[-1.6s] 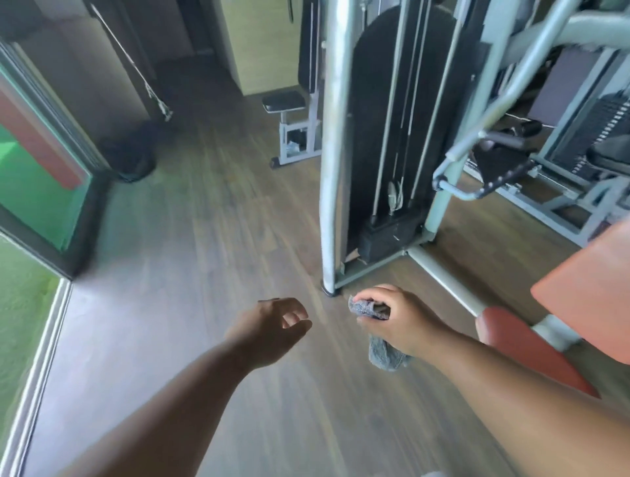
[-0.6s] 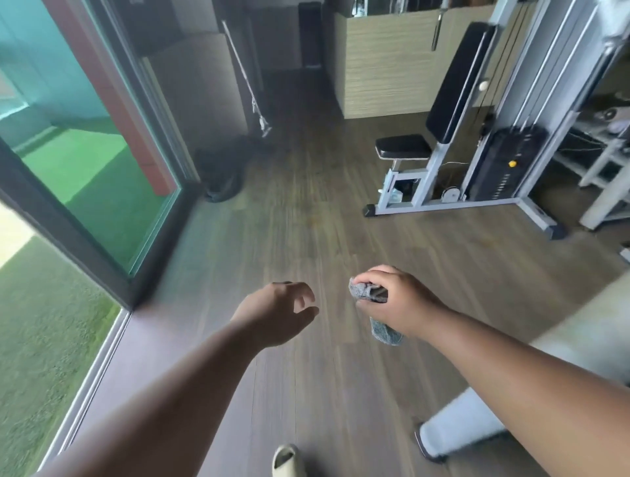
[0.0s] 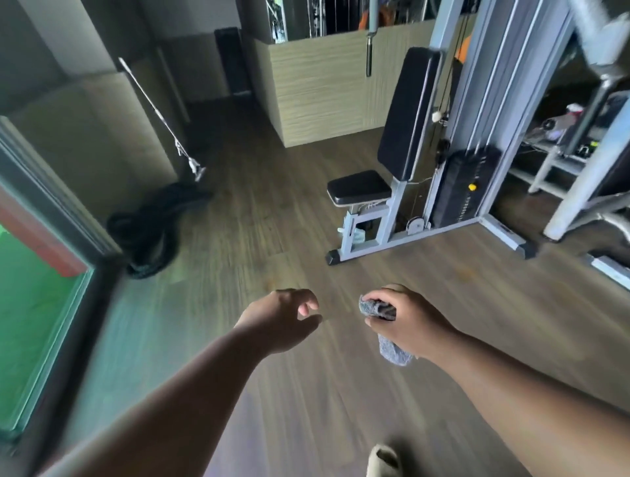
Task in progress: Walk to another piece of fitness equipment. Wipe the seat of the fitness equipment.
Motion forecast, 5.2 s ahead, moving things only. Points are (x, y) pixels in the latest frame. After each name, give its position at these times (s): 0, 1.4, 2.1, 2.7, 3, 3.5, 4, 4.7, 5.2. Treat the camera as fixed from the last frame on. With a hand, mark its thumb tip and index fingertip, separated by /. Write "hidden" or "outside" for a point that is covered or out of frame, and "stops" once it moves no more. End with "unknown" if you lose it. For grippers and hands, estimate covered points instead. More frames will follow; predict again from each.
small grey towel: (387, 334) (381, 159) (378, 175) (364, 187) (370, 188) (363, 190) (363, 180) (367, 171) (360, 173)
left hand: (322, 307)/(318, 302) (357, 157)/(356, 159) (348, 180)/(347, 177) stops
right hand: (367, 314)/(361, 298) (375, 154)/(373, 150) (378, 177)/(375, 171) (365, 189)/(359, 184) (365, 181)/(362, 181) (357, 181)/(352, 179) (368, 183)/(362, 179) (371, 175)/(368, 177) (364, 175)/(357, 177)

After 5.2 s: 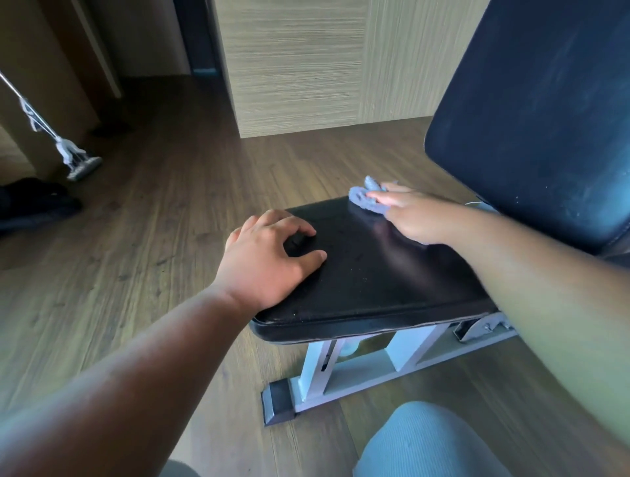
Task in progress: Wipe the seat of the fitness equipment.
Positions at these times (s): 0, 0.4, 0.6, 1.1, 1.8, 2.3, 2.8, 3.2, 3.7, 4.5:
small grey towel: (367, 198) (381, 220) (348, 210) (335, 258) (384, 242) (366, 223) (382, 226) (371, 246) (353, 261) (305, 263)
left hand: (324, 251)/(315, 232) (325, 252)/(315, 234) (321, 251)/(312, 235) (297, 243)/(309, 235) (302, 246)/(310, 235) (299, 243)/(309, 235) (304, 246)/(310, 237) (288, 279)/(298, 237) (281, 263)/(293, 234) (387, 338)/(376, 253)
right hand: (380, 206)/(357, 212) (402, 229)/(369, 215) (368, 230)/(338, 212) (360, 280)/(320, 260) (399, 212)/(388, 204) (356, 226)/(354, 201) (375, 230)/(363, 211) (370, 244)/(355, 221) (358, 265)/(343, 231) (438, 241)/(411, 228)

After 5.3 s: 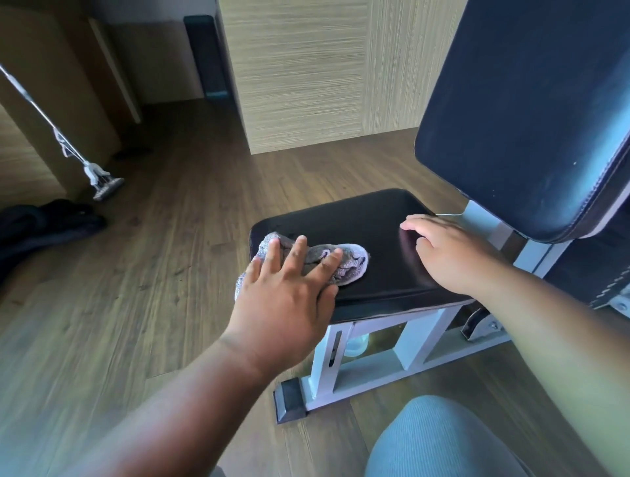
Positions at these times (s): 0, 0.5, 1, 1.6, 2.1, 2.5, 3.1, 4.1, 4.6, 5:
small grey towel: (310, 258) (313, 221) (334, 208) (334, 204) (399, 194) (295, 218) (311, 254) (371, 256) (370, 265) (360, 262)
left hand: (330, 284)/(334, 247) (313, 226)/(318, 205) (331, 217)/(341, 198) (339, 203)/(340, 194) (389, 203)/(397, 188) (304, 236)/(311, 212) (331, 333)/(316, 242) (329, 252)/(316, 224) (307, 247)/(316, 229) (300, 237)/(318, 235)
right hand: (429, 232)/(402, 219) (426, 232)/(400, 220) (425, 232)/(401, 221) (422, 232)/(400, 221) (424, 234)/(404, 219) (424, 234)/(407, 228) (428, 234)/(408, 225) (375, 250)/(362, 225) (375, 271)/(357, 246) (359, 274)/(363, 259)

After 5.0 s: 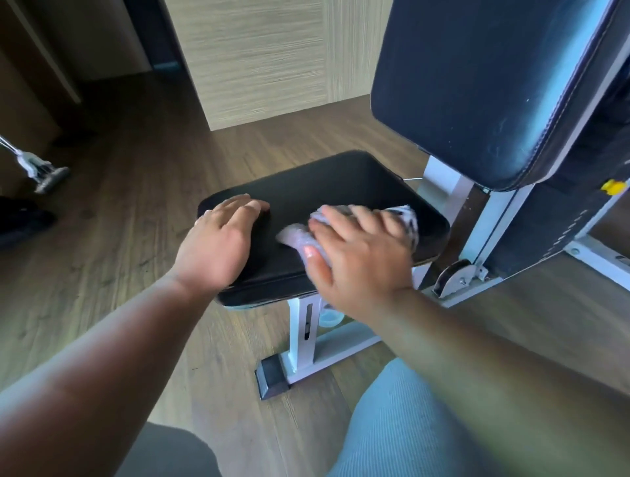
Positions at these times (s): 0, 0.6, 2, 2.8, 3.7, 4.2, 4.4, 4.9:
small grey towel: (317, 230) (351, 220) (254, 233) (251, 199) (310, 176) (317, 215) (288, 220) (328, 162)
left hand: (248, 209)/(270, 206) (247, 192)/(266, 196) (263, 244)/(249, 223) (287, 166)/(285, 180) (341, 168)/(341, 151) (332, 232)/(340, 176) (269, 199)/(268, 183) (278, 207)/(262, 193)
right hand: (315, 242)/(320, 227) (353, 221)/(354, 221) (355, 196)/(336, 191) (344, 205)/(339, 196) (357, 202)/(349, 192) (363, 189)/(362, 166) (291, 210)/(293, 172) (334, 174)/(341, 156)

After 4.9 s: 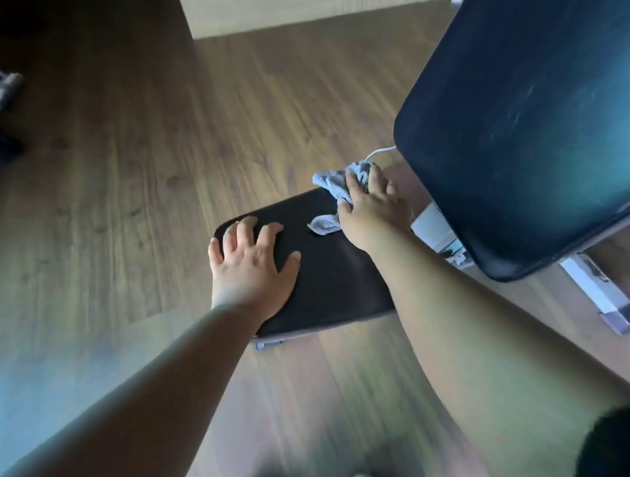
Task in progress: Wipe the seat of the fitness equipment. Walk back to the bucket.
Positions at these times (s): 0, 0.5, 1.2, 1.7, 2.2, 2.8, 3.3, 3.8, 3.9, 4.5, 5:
small grey towel: (342, 189) (344, 213) (519, 299) hidden hidden hidden hidden hidden hidden hidden hidden
left hand: (293, 253)/(276, 228) (288, 255)/(275, 232) (391, 267)/(394, 213) unknown
right hand: (347, 207)/(355, 181) (341, 235)/(351, 207) (581, 300)/(529, 261) unknown

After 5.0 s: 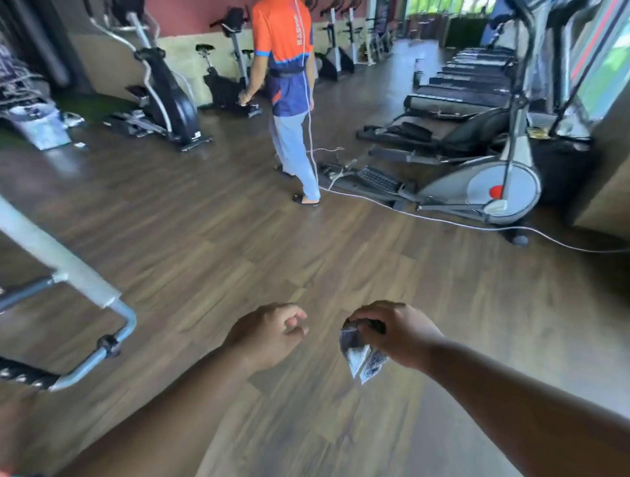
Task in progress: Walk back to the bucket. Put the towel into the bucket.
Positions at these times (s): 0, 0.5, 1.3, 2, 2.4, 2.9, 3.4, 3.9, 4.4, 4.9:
small grey towel: (360, 350) (285, 215) (197, 146) (95, 125) (50, 121) outside outside outside outside outside
left hand: (304, 323)/(303, 314) (254, 204)/(255, 204) (181, 151)/(180, 151) (85, 132)/(85, 134) (40, 128)/(38, 130) outside outside outside outside outside
right hand: (361, 323)/(346, 312) (284, 204)/(280, 200) (194, 139)/(191, 140) (89, 116)/(86, 119) (42, 115)/(37, 117) outside outside outside outside outside

